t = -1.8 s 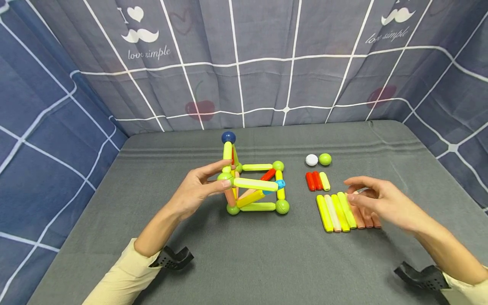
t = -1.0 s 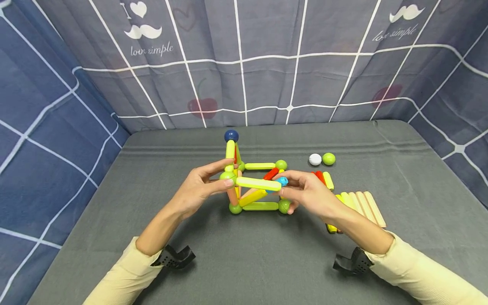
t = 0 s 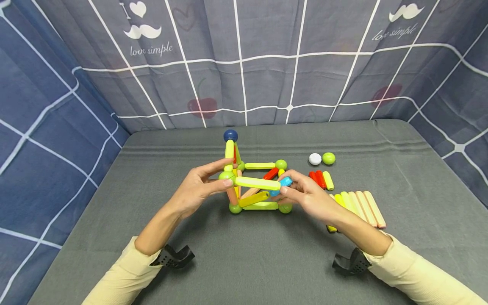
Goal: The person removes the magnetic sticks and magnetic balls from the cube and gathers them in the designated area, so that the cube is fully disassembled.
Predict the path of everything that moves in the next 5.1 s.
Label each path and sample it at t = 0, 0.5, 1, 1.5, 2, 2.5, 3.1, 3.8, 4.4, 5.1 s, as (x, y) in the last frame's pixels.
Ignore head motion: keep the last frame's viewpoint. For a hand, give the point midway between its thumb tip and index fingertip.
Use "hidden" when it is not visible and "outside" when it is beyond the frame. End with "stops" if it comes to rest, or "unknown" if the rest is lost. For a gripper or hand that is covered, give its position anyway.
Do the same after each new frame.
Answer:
short blue magnetic stick: (281, 186) (299, 184) (325, 181) (337, 173) (336, 177) stops
right hand: (277, 190) (294, 186) (326, 180) (337, 170) (334, 174) (333, 175) (334, 173) (280, 198) (271, 190) (262, 184)

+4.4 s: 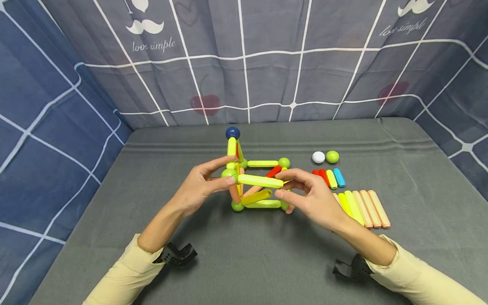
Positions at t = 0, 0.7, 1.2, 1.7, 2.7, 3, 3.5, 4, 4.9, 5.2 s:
long light green magnetic stick: (261, 181) (261, 179) (261, 176) (264, 175) (291, 173) (314, 178) (350, 182) (386, 189) (387, 208) (387, 208)
right hand: (274, 189) (265, 182) (266, 179) (268, 175) (297, 168) (320, 171) (358, 170) (387, 175) (382, 190) (385, 189)

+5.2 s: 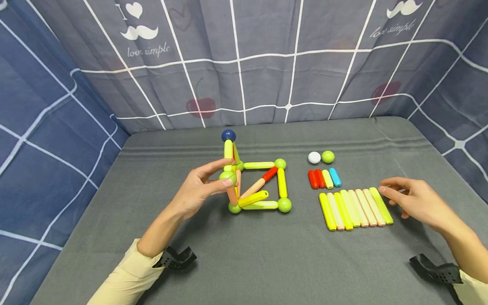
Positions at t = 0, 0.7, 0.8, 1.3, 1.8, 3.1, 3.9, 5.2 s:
long yellow magnetic stick: (253, 198) (253, 198) (253, 198) (254, 198) (264, 197) (394, 190) (388, 204) (387, 201)
right hand: (380, 187) (294, 197) (280, 197) (260, 198) (273, 195) (397, 173) (386, 187) (283, 208)

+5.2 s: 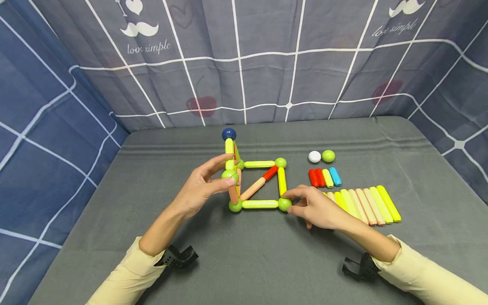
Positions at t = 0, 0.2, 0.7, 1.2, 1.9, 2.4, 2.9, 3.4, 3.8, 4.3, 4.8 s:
magnetic stick-and-ball cube frame: (254, 180) (255, 181) (250, 182) (251, 181) (255, 187) (258, 196) stops
green magnetic ball: (230, 176) (233, 177) (239, 187) (244, 186) (276, 185) (290, 190) (290, 188) (298, 184) (313, 174) (332, 159) (344, 153)
long peach magnetic stick: (233, 195) (233, 195) (241, 204) (244, 203) (274, 202) (286, 201) stops
long light green magnetic stick: (230, 152) (230, 152) (230, 164) (234, 163) (248, 176) (259, 188) stops
left hand: (232, 168) (234, 171) (231, 170) (213, 141) (223, 165) (231, 192) stops
right hand: (284, 207) (281, 207) (283, 194) (283, 195) (287, 173) (283, 172) (282, 192) (288, 189) (304, 176) (328, 158) (342, 151)

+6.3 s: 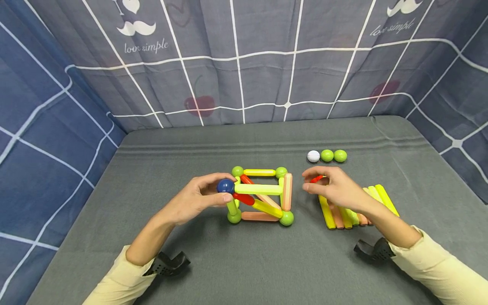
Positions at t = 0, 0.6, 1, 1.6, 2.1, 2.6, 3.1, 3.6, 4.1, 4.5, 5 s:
long peach magnetic stick: (287, 192) (286, 193) (293, 190) (342, 182) (397, 190) (394, 197) (395, 200) stops
long light green magnetic stick: (258, 189) (258, 189) (258, 189) (258, 189) (258, 189) (258, 189) (258, 189) (258, 189) (259, 188) (261, 191) (305, 183)
right hand: (302, 184) (283, 204) (289, 200) (341, 180) (394, 184) (392, 195) (394, 194) (354, 185) (276, 193) (273, 198) (319, 181)

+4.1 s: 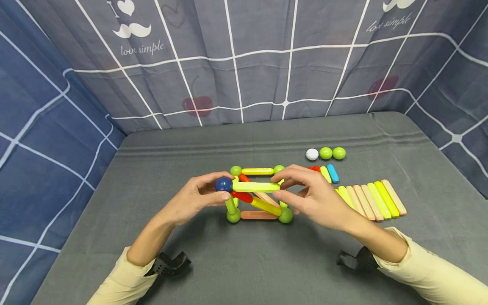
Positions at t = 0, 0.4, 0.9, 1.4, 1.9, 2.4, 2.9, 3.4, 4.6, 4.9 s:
long light green magnetic stick: (256, 187) (258, 190) (302, 181) (353, 186) (395, 189) (411, 189) (400, 193) stops
right hand: (273, 191) (270, 197) (316, 179) (366, 179) (405, 173) (415, 166) (400, 176) (400, 178) (252, 201) (238, 200)

